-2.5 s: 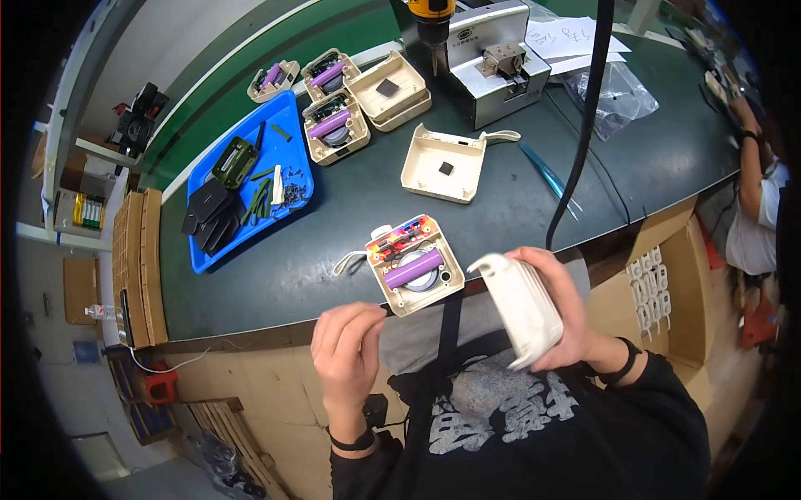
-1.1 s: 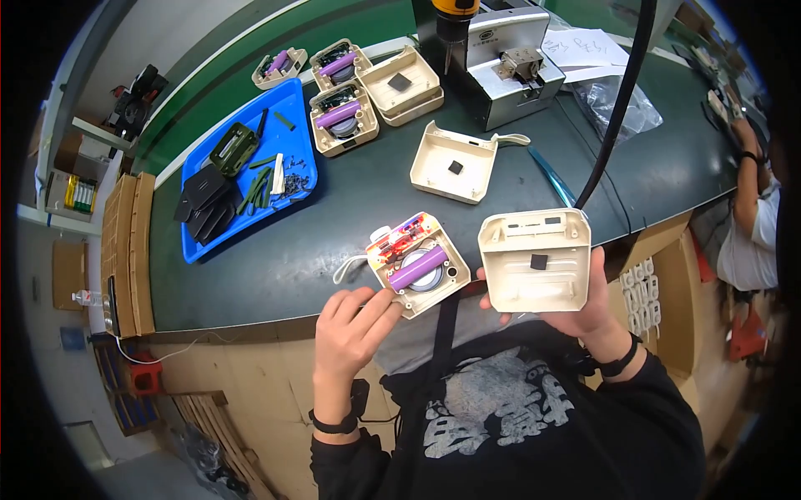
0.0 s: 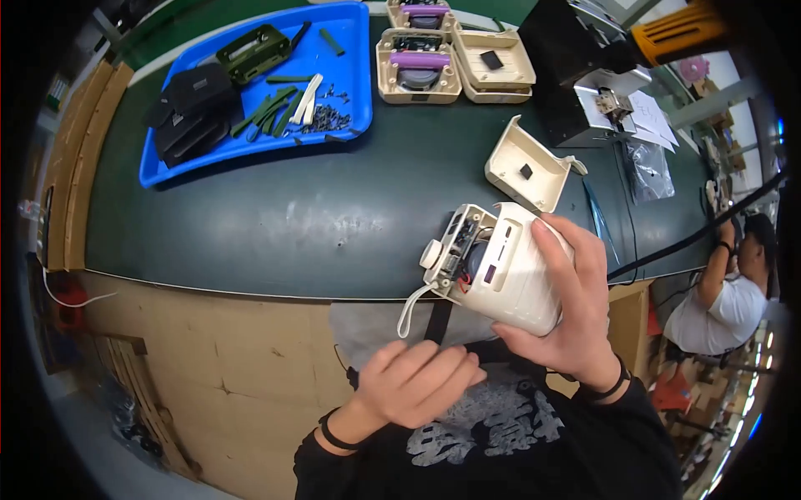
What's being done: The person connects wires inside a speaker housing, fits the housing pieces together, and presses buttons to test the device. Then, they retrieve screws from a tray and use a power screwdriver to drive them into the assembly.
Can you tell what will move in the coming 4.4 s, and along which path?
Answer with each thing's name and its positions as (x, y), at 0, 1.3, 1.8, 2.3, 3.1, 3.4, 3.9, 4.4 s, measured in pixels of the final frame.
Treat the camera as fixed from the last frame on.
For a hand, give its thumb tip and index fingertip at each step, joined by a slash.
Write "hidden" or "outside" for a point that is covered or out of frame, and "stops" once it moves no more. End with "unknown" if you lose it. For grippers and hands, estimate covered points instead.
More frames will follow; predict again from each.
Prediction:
cream speaker back cover: (519, 271) hidden hidden (481, 269) (478, 262) (478, 263) (491, 258) (490, 260)
left hand: (471, 366)/(469, 360) (419, 308)/(407, 290) (412, 307)/(400, 293) (413, 306)/(401, 291) (445, 303)/(404, 257) (455, 294)/(410, 248) (459, 293)/(412, 246) (471, 288)/(418, 250)

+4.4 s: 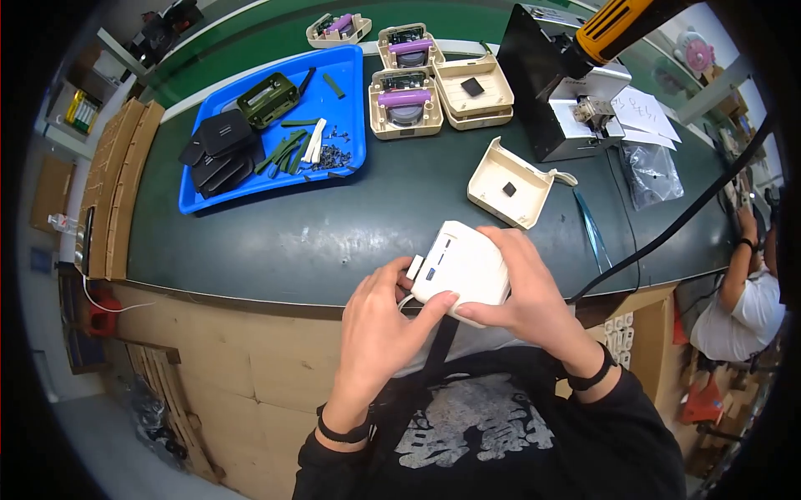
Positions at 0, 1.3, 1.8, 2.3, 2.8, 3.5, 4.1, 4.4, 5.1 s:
cream speaker front housing with battery and knob: (441, 271) (459, 309) (474, 337) (480, 334) (482, 338) (482, 342) (486, 342) (481, 338) (452, 270)
cream speaker back cover: (466, 271) (494, 328) (507, 358) (492, 371) (495, 371) (493, 375) (499, 376) (494, 372) hidden
left hand: (448, 296)/(406, 264) (456, 354)/(428, 283) (465, 373)/(450, 309) (482, 382)/(441, 296) unknown
right hand: (463, 309)/(483, 231) (493, 340)/(502, 268) (505, 380)/(517, 299) (510, 378)/(534, 313) (506, 375)/(514, 343) (509, 379)/(519, 345) (513, 384)/(524, 345) (509, 378)/(520, 342) (486, 342)/(505, 246)

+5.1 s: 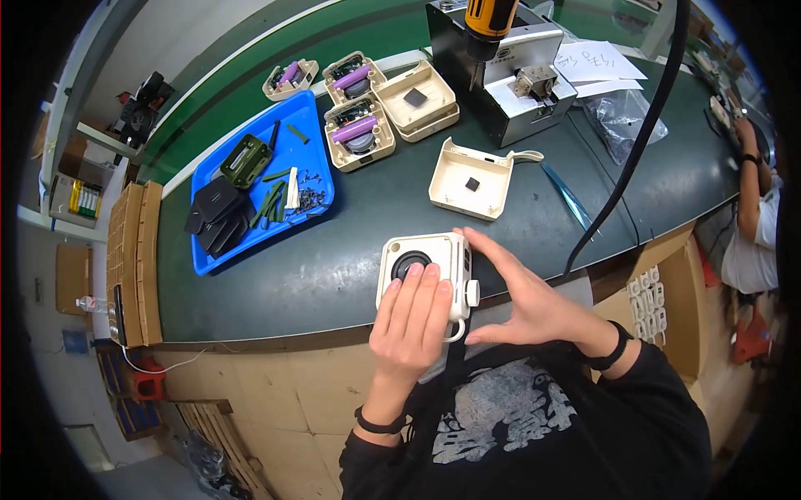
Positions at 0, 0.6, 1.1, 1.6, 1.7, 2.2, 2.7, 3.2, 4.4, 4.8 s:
cream speaker back cover with black pad: (471, 180) (471, 180) (471, 180) (471, 180) (471, 180) (469, 183) (397, 164) (385, 91) (312, 350) (332, 336)
white loop strap: (527, 155) (527, 155) (527, 155) (527, 155) (527, 155) (527, 155) (451, 94) (427, 35) (276, 256) (293, 243)
left hand: (438, 302)/(443, 280) (458, 298)/(465, 274) (457, 309)/(461, 275) (460, 318)/(467, 281) (460, 321)/(470, 286) (378, 328)/(358, 301) (384, 330)/(376, 314) (385, 342)/(379, 329) (294, 336)/(280, 312) (298, 301)/(287, 292)
right hand: (471, 335)/(461, 242) (482, 327)/(465, 223) (478, 308)/(458, 228) (479, 308)/(458, 229) (477, 311)/(460, 229) (496, 230)/(489, 213) (456, 192)/(452, 183) (417, 109)/(423, 104) (400, 361)/(381, 349) (424, 347)/(403, 332)

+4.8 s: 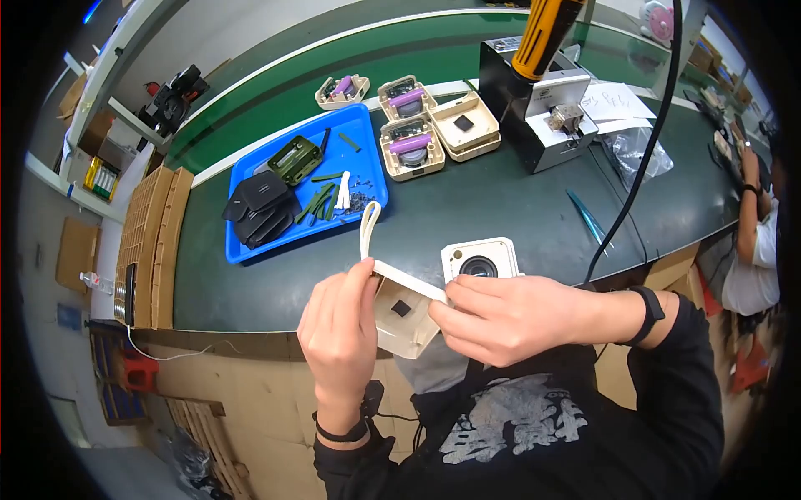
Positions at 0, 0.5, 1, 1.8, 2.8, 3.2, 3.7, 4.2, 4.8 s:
cream speaker front housing with battery and knob: (479, 266) (479, 266) (479, 266) (490, 275) (495, 272) (500, 271) (482, 269) stops
cream speaker back cover with black pad: (403, 310) (413, 222) (451, 107) (459, 111) stops
white loop strap: (368, 227) (320, 166) (353, 189) stops
yellow and black power screwdriver: (548, 31) (548, 31) (548, 31) (548, 31) (548, 31) (583, 3) (588, 48) (631, 104) (625, 111)
left hand: (367, 280)/(364, 267) (327, 202)/(324, 193) (347, 219)/(337, 190) (497, 320)/(490, 240) (507, 305)/(499, 230) (511, 307)/(499, 226) (350, 285)/(321, 231) (354, 188)/(354, 184) (365, 189)/(366, 184)
right hand: (477, 328)/(463, 312) (474, 235)/(472, 226) (485, 127)/(489, 120) (481, 166)/(471, 121) unknown

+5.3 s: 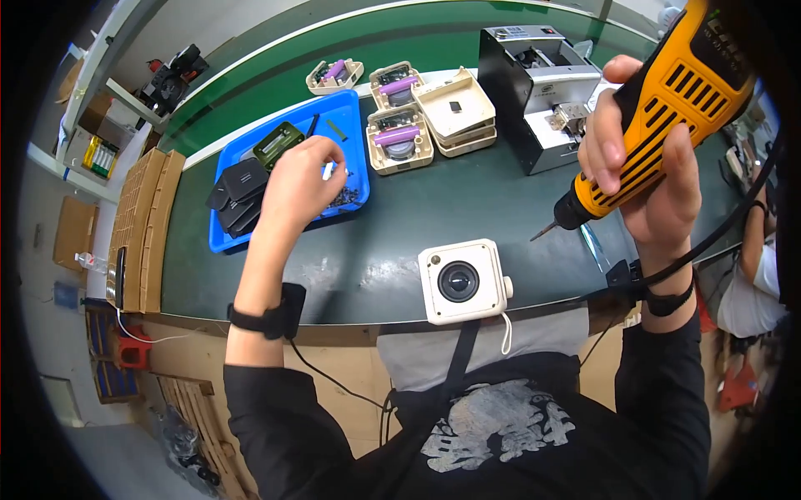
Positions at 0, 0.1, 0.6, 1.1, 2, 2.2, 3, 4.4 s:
cream speaker front housing with battery and knob: (461, 281) (461, 281) (461, 281) (461, 281) (461, 281) (461, 281) (461, 281) (478, 278)
yellow and black power screwdriver: (661, 115) (669, 129) (681, 156) (672, 147) (703, 234) (702, 235) (696, 232) (628, 117)
small black screw: hidden hidden hidden hidden (466, 314) (469, 314) (459, 323) (446, 249)
left hand: (339, 166)/(336, 161) (347, 186)/(344, 179) (368, 221)/(372, 202) (331, 178)/(329, 173) (466, 316)/(463, 289) (467, 316)/(460, 277) (471, 307)/(470, 271) (485, 307)/(472, 239)
right hand: (680, 129)/(583, 58) (709, 133)/(607, 56) (744, 201)/(616, 67) (720, 180)/(589, 65) (756, 309)/(692, 140) (753, 309)/(683, 143) (744, 320)/(671, 148) (558, 144)/(495, 84)

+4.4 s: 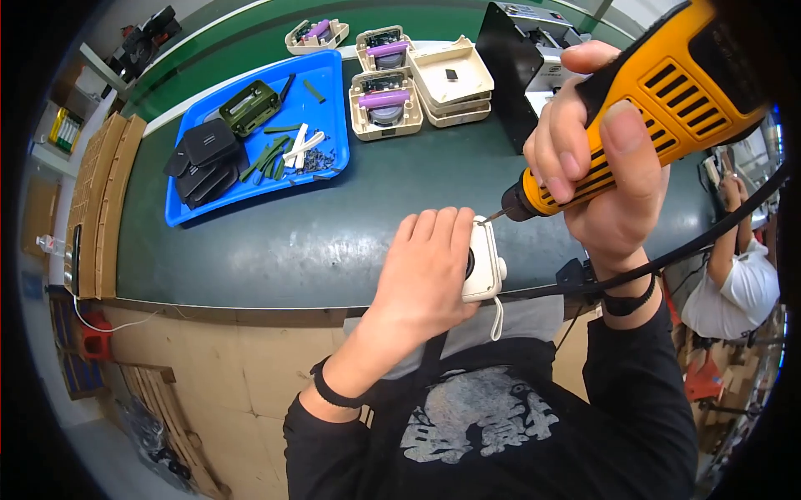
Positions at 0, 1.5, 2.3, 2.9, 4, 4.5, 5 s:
cream speaker front housing with battery and knob: (473, 259) (467, 252) (454, 261) stops
yellow and black power screwdriver: (648, 110) (520, 146) (743, 177) (759, 196) (755, 211) (743, 293) (726, 308)
left hand: (476, 290)/(469, 215) (463, 291)/(458, 223) (339, 190)/(335, 179) (326, 148)/(322, 146) (394, 180)/(400, 165) (497, 336)/(485, 325) (496, 326)/(485, 322)
right hand: (636, 117)/(557, 43) (500, 168)/(511, 129) (743, 184)/(702, 109) (747, 215)/(707, 133) (751, 226)/(713, 137) (762, 327)/(745, 220) (742, 346)/(724, 232)

